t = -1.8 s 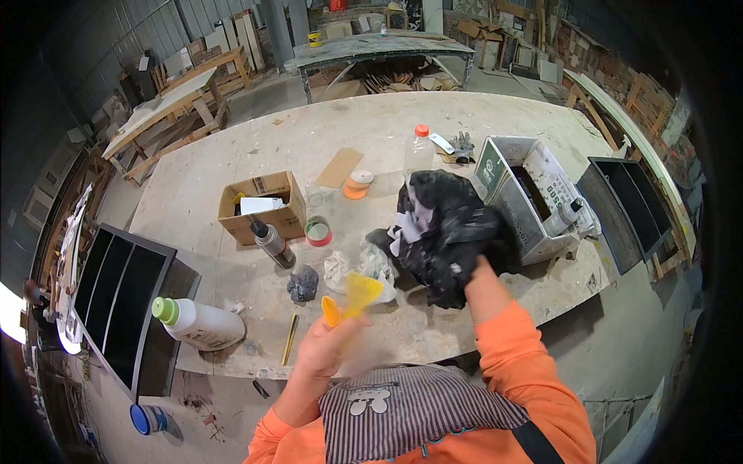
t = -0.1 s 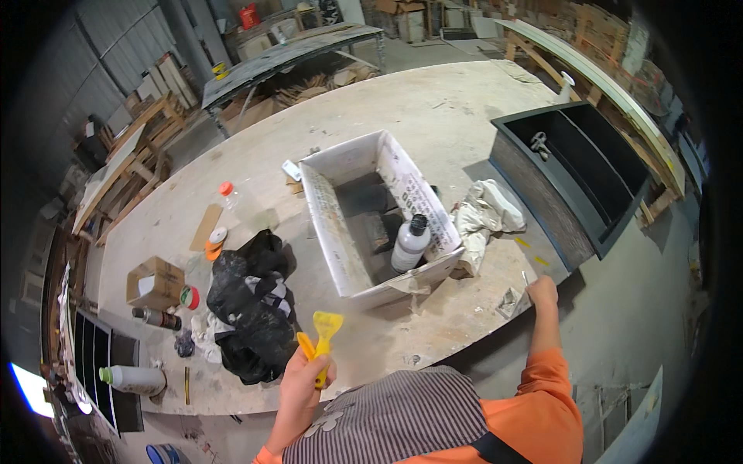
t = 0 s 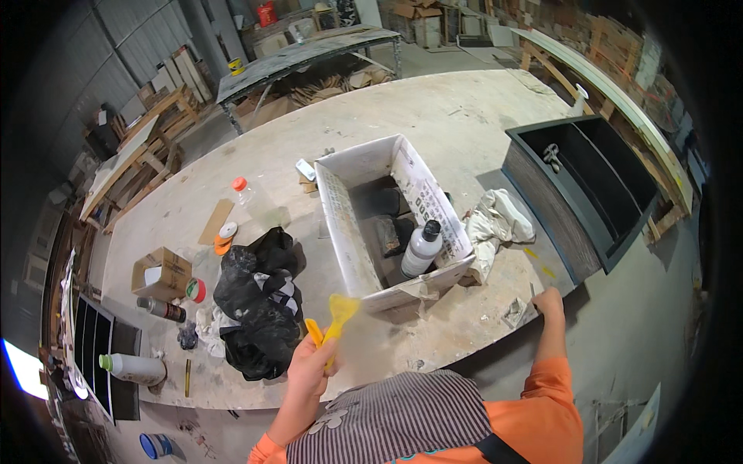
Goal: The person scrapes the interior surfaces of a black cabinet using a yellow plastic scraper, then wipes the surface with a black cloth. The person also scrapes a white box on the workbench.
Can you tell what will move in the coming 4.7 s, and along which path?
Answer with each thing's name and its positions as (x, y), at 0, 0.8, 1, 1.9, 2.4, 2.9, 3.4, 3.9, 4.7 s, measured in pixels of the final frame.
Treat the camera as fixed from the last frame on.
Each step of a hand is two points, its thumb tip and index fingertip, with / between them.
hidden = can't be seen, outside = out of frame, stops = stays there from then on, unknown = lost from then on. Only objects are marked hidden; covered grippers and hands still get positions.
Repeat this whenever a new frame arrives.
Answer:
yellow and orange plastic scrapers: (332, 326) (358, 323) (360, 323) (362, 323) (361, 323) (363, 323) (359, 320) (349, 328) (333, 346)
small metal blade: (534, 293) (372, 301) (371, 300) (369, 301) (366, 303) (370, 295) (366, 298) (359, 306) (345, 332)
left hand: (331, 337)/(338, 333) (357, 335)/(362, 330) (357, 333)/(363, 328) (361, 332)/(365, 326) (359, 331)/(363, 325) (361, 333)/(363, 327) (358, 331)/(362, 323) (349, 340)/(351, 327) (329, 357)/(334, 346)
right hand: (534, 300)/(539, 302) (382, 313)/(376, 298) (384, 310)/(377, 295) (378, 313)/(370, 298) (377, 315)/(367, 303) (382, 308)/(375, 292) (383, 309)/(377, 298) (371, 313)/(365, 306) (351, 338)/(344, 333)

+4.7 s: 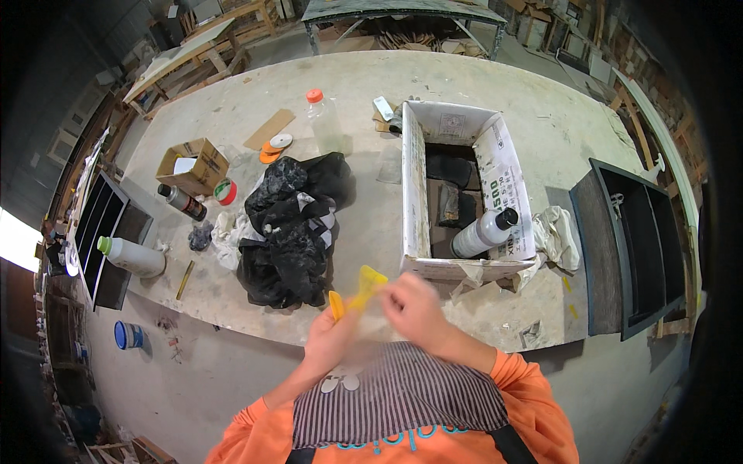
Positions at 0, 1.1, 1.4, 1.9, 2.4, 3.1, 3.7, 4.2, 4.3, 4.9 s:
yellow and orange plastic scrapers: (359, 297) (361, 306) (362, 307) (355, 302) (352, 301) (347, 303) (351, 303) (352, 315) (354, 316) (352, 305)
small metal blade: (381, 288) (373, 284) (371, 287) (370, 300) (369, 287) (358, 297) (363, 281) (364, 300) (360, 303) (380, 276)
left hand: (351, 308)/(359, 297) (357, 315)/(363, 304) (356, 317)/(363, 306) (349, 313)/(355, 302) (347, 312)/(353, 302) (349, 326)/(352, 303) (349, 313)/(354, 309) (352, 323)/(349, 310) (352, 325)/(351, 311) (347, 319)/(338, 311)
right hand: (385, 296)/(381, 288) (383, 290)/(379, 282) (381, 296)/(375, 289) (377, 300)/(372, 293) (376, 296)/(372, 288) (371, 309)/(363, 298) (378, 295)/(374, 285) (378, 310)/(372, 303) (376, 312)/(369, 304) (392, 289)/(391, 272)

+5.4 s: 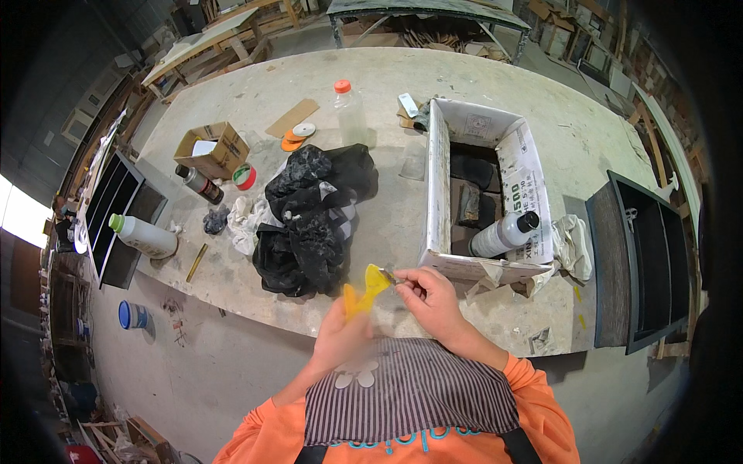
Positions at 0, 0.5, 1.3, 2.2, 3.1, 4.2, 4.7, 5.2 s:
small metal blade: (389, 276) (386, 273) (367, 297) (367, 292) (377, 283) (387, 277) (388, 268) (391, 273)
left hand: (364, 311)/(365, 297) (358, 310)/(365, 297) (353, 308)/(359, 294) (353, 310)/(358, 297) (362, 314)/(364, 299) (364, 332)/(359, 304) (344, 315)/(357, 307) (344, 310)/(355, 304)
right hand: (400, 289)/(397, 278) (390, 295)/(387, 287) (383, 297)/(380, 291) (377, 298)/(373, 292) (387, 290)/(383, 282) (394, 289)/(390, 279) (397, 280)/(394, 276) (396, 283)/(397, 280)

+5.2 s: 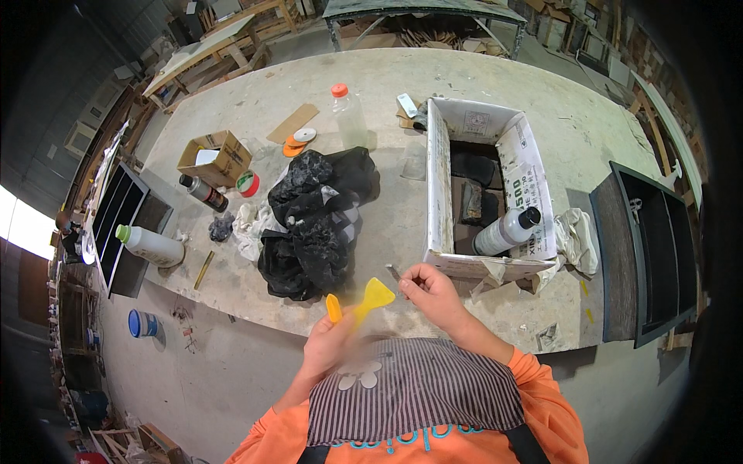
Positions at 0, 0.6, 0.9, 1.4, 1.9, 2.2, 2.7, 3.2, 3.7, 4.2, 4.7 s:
yellow and orange plastic scrapers: (365, 304) (388, 299) (412, 272) (414, 273) (414, 275) (413, 274) (412, 268) (403, 265) (397, 284) (419, 336) (294, 308)
small metal blade: (395, 274) (430, 267) (441, 243) (429, 242) (431, 245) (427, 242) (432, 232) (445, 230) (434, 270) (402, 274) (385, 300)
left hand: (349, 312)/(360, 306) (373, 306)/(383, 303) (402, 277)/(411, 272) (400, 279)/(408, 278) (399, 279)/(409, 281) (399, 282)/(407, 279) (402, 286)/(405, 266) (394, 276)/(399, 266) (377, 288)/(391, 286) (394, 323)/(401, 323) (294, 320)/(303, 320)
right hand: (400, 284)/(400, 281) (440, 272)/(442, 265) (458, 251)/(459, 244) (443, 248)/(442, 244) (443, 249)/(439, 244) (444, 247)/(439, 241) (446, 245)/(447, 240) (455, 245)/(455, 239) (451, 274)/(447, 267) (418, 283)/(417, 277) (397, 315)/(398, 312)

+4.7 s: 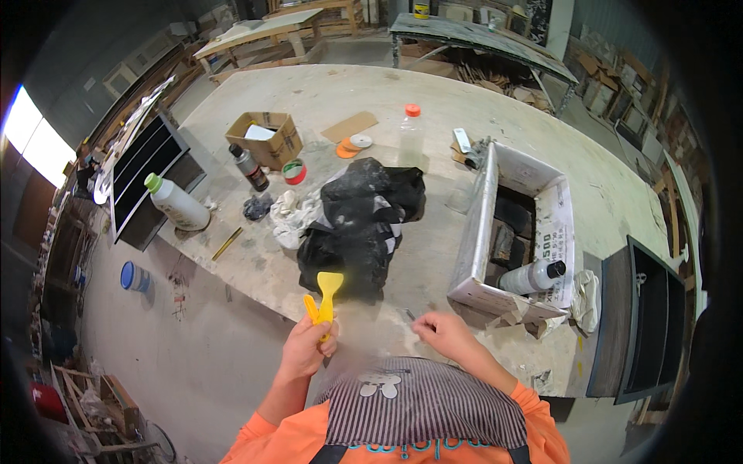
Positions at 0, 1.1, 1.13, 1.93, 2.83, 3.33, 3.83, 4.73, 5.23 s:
yellow and orange plastic scrapers: (325, 304) (223, 262) (224, 258) (258, 236) (282, 237) (253, 240) (223, 235) (284, 252) (206, 235)
small white rag: (294, 217) (282, 211) (278, 205) (282, 243) (281, 217) (285, 231) (334, 252) (309, 272) (299, 227)
left hand: (323, 315)/(332, 317) (217, 276)/(223, 277) (219, 273)/(225, 273) (259, 247)/(262, 251) (279, 246)/(285, 242) (256, 246)/(258, 252) (214, 241)/(215, 251) (284, 261)/(285, 269) (206, 243)/(215, 245)
right hand: (418, 331)/(418, 329) (298, 220)/(301, 213) (294, 215)/(299, 209) (274, 217)/(285, 225) (287, 190)/(295, 196) (262, 229)/(273, 226) (329, 209)/(340, 228) (284, 232)/(296, 239) (267, 213)/(278, 188)

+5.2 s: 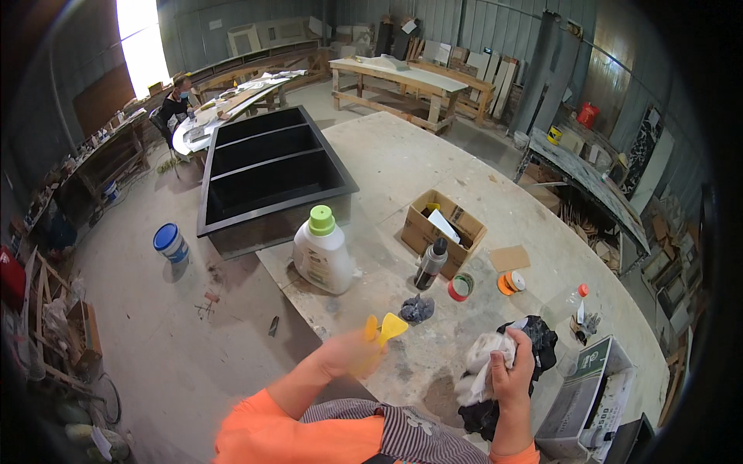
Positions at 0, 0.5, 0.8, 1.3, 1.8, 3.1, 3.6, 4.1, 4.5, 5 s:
yellow and orange plastic scrapers: (382, 334) (387, 372) (421, 389) outside outside hidden hidden hidden hidden hidden
small white rag: (483, 367) (463, 339) (463, 339) (463, 339) (463, 339) (463, 339) (463, 339) hidden hidden hidden
left hand: (382, 345)/(389, 350) (398, 357)/(390, 372) (432, 386)/(437, 394) (448, 461)/(444, 460) outside unknown
right hand: (483, 355)/(501, 334) (434, 412)/(433, 399) (426, 417)/(421, 409) outside outside unknown

